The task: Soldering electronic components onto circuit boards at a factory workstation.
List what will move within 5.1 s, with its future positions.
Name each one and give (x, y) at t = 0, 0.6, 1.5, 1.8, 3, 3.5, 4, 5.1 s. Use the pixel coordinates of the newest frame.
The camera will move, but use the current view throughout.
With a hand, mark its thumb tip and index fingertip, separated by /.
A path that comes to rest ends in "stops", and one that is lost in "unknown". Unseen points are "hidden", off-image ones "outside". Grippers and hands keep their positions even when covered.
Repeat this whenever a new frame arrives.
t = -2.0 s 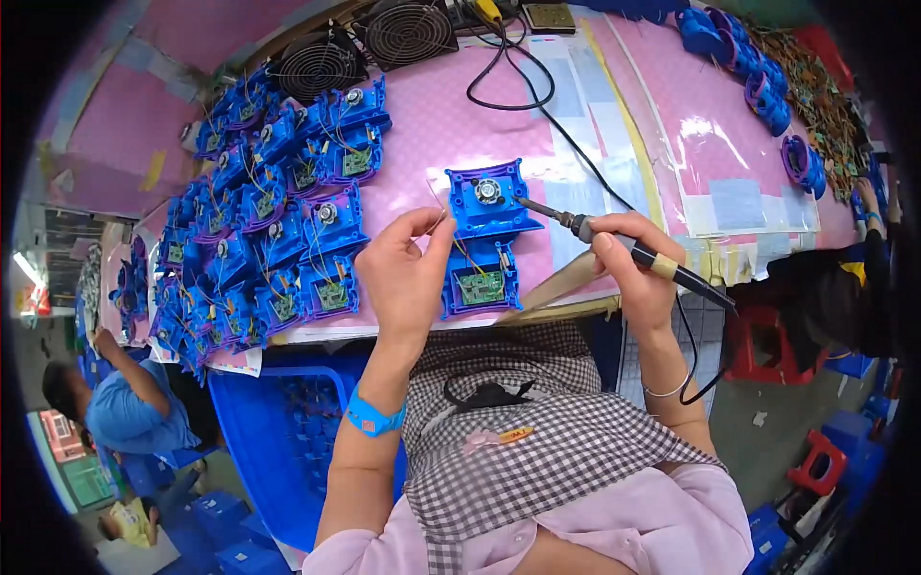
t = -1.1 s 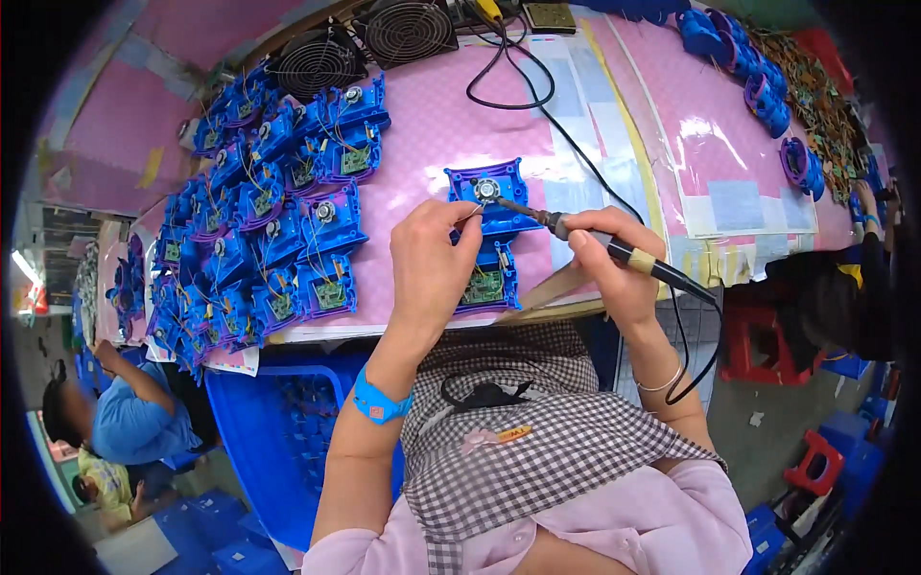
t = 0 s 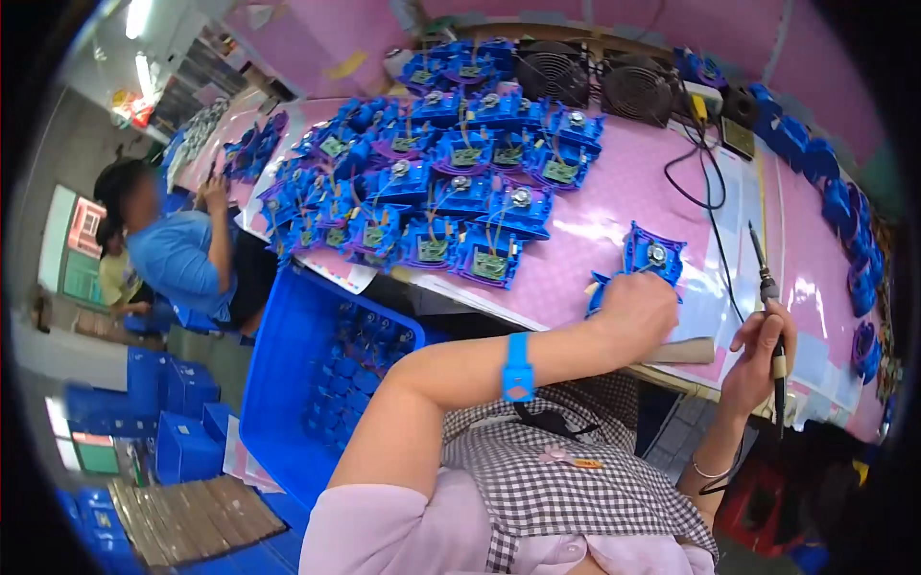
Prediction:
soldering iron: (773, 316) (767, 281) hidden hidden (687, 293) (708, 324) (704, 317) (719, 320)
blue toy housing with speaker and circuit board: (643, 276) (386, 222) (425, 201) stops
blue toy housing with speaker and circuit board: hidden hidden hidden hidden (643, 271) (662, 270) stops
left hand: (657, 299)/(641, 292) (464, 220)/(457, 203) (598, 283)/(607, 311) (644, 282)/(648, 305) (590, 292)/(570, 295) (607, 252)/(620, 245) (620, 248)/(624, 241) (645, 256)/(647, 247)
right hand: (768, 318)/(759, 298) (802, 321)/(794, 306) unknown

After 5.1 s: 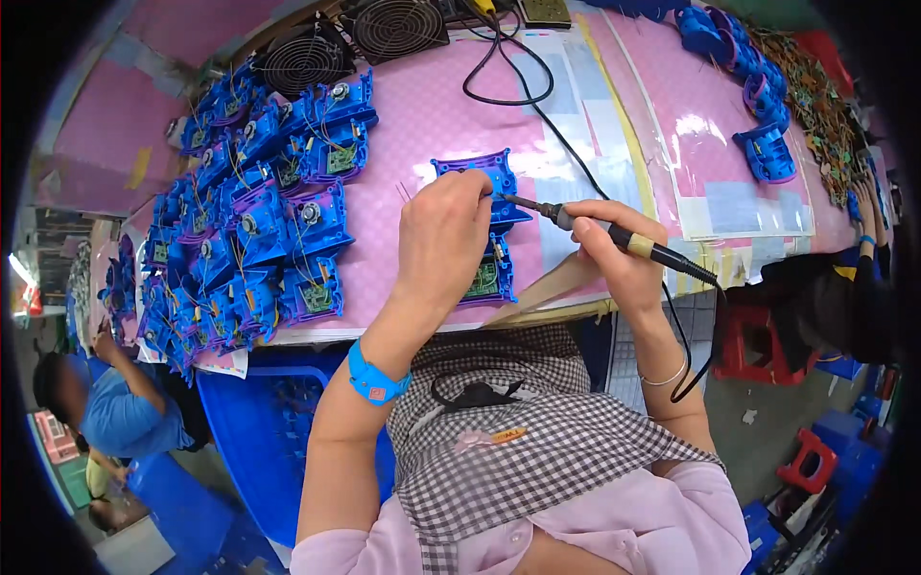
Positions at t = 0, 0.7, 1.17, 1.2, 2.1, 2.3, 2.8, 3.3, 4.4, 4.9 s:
soldering iron: (604, 233) (601, 230) (605, 232) (605, 232) (612, 239) (616, 237) (612, 235) (608, 232) (600, 236) (673, 225)
left hand: (483, 201)/(481, 191) (433, 202)/(421, 192) (476, 209)/(472, 202) (477, 209)/(474, 203) (484, 209)/(480, 203) (484, 209)/(479, 203) (482, 207)/(480, 206) (421, 210)/(405, 204) (463, 209)/(461, 200) (471, 203)/(469, 196)

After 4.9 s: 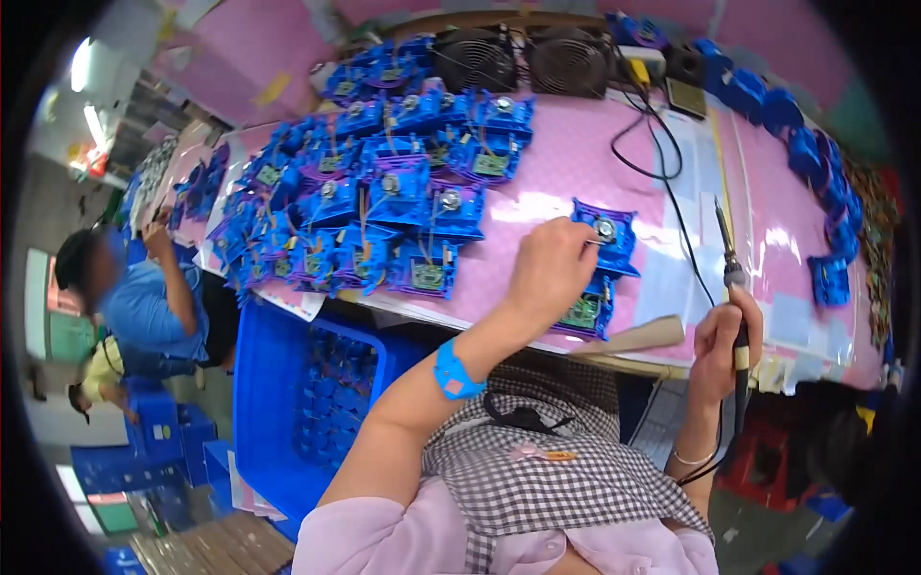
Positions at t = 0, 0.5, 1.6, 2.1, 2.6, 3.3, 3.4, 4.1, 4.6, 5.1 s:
soldering iron: (737, 302) (592, 277) (679, 285) (731, 291) (720, 257) (651, 234) (628, 230) (640, 305) (644, 252) (657, 229)
blue toy housing with speaker and circuit board: (383, 218) (383, 218) (383, 218) (383, 218) (383, 218) (383, 218) (383, 218) (392, 189) (218, 372) (297, 344)
blue toy housing with speaker and circuit board: (597, 269) (540, 258) (441, 270) (536, 197) (283, 358) (332, 348) (327, 362) (320, 359) (312, 356) (312, 356)
left hand: (575, 237)/(574, 229) (561, 231)/(561, 226) (454, 275)/(441, 261) (564, 221)/(562, 205) (334, 387)/(326, 364) (338, 351)/(340, 353) (339, 350)/(341, 351) (391, 234)/(376, 227) (239, 366)/(229, 359) (308, 340)/(306, 339)
right hand: (724, 292)/(721, 270) (578, 337)/(613, 304) (660, 270)/(674, 285) (690, 258)/(697, 271) (674, 223)/(684, 246) (624, 217)/(622, 221) (621, 221)/(622, 230) (577, 270)/(588, 286) (586, 218)/(600, 233) (613, 208)/(608, 193)

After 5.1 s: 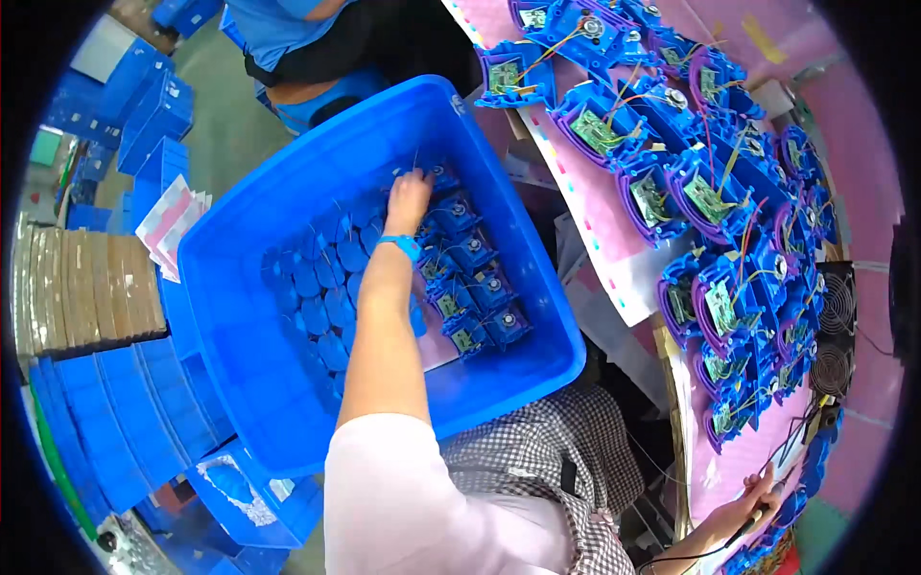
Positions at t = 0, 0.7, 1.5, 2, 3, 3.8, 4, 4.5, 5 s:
soldering iron: (763, 506) (775, 488) (761, 506) (757, 507) (760, 516) (735, 547) (730, 551) (723, 559) (721, 562)
closed blue and purple toy housing: hidden hidden (409, 361) (410, 354) (419, 373) (822, 414) (812, 432) (809, 434) (813, 384)
closed blue and purple toy housing: hidden hidden hidden (409, 369) (414, 393) (798, 466) (789, 459) (792, 457) (790, 445)
left hand: (423, 182)/(421, 178) (371, 305)/(364, 304) (417, 312)/(399, 267) (421, 355)/(395, 339) (430, 340)/(397, 327) (814, 466)/(807, 414) (817, 467)/(809, 439) (810, 446)/(801, 411) (553, 244)/(564, 236)
right hand: (765, 474)/(769, 462) (775, 461)/(772, 475) (765, 478)/(758, 482) (762, 477)/(755, 485) (766, 476)/(762, 474) (747, 529)/(736, 542) (739, 542)/(728, 553) (740, 536)/(727, 547) (750, 525)/(742, 532)

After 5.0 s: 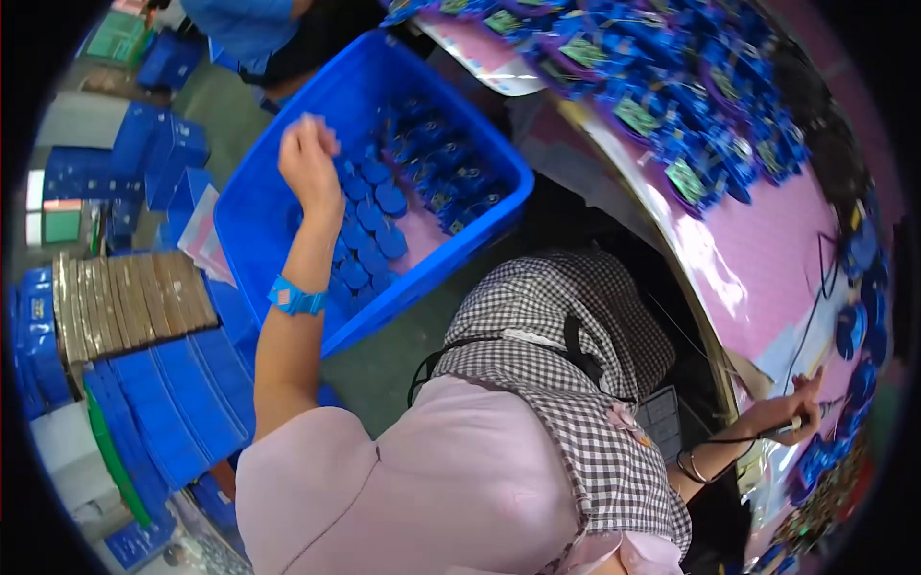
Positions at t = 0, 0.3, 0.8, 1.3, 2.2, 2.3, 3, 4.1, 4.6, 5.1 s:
soldering iron: (794, 421) (813, 391) (809, 355) (788, 376) (810, 277) (800, 278) (758, 278) (808, 382) (764, 355) (768, 350)
blue toy housing with speaker and circuit board: (390, 241) (387, 267) (403, 271) (481, 246) (775, 253) (769, 253) (776, 272) (733, 267) stops
left hand: (336, 65)/(356, 64) (375, 248)/(353, 248) (401, 262)/(384, 251) (381, 220)/(423, 174) (800, 149)/(792, 164) (806, 141)/(798, 155) (769, 132)/(752, 136) (717, 229)/(708, 208) (746, 239)/(751, 237) (745, 241)/(750, 238)
right hand: (814, 359)/(807, 371) (824, 337)/(819, 342) (816, 313)/(809, 324) (805, 341)/(799, 361) (797, 282)/(809, 307) (800, 272)/(815, 297) (734, 279)/(745, 279) (793, 355)/(779, 351) (765, 349)/(770, 331) (768, 334)/(769, 318)

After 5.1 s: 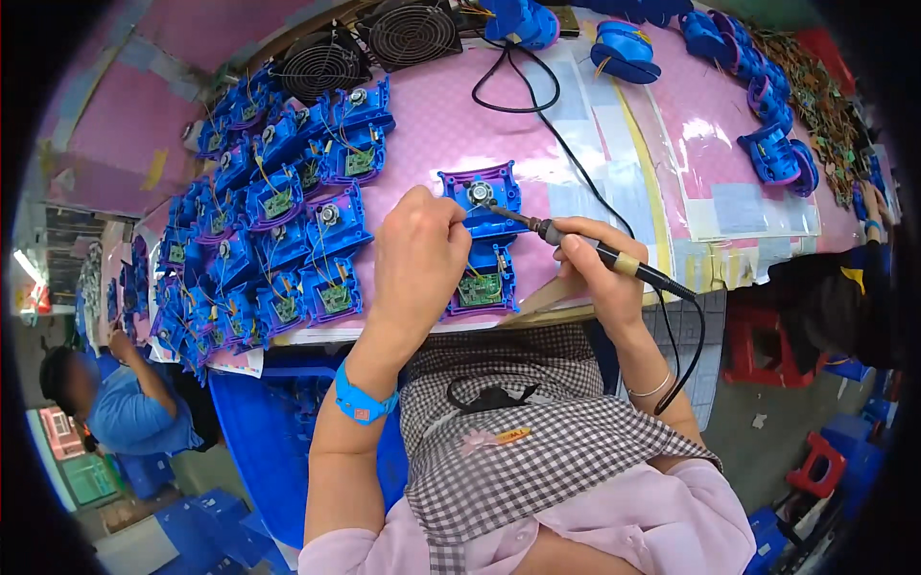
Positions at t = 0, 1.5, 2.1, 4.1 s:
left hand: (451, 226)/(453, 216) (481, 214)/(486, 198) (471, 211)/(462, 201) (483, 222)/(485, 215)

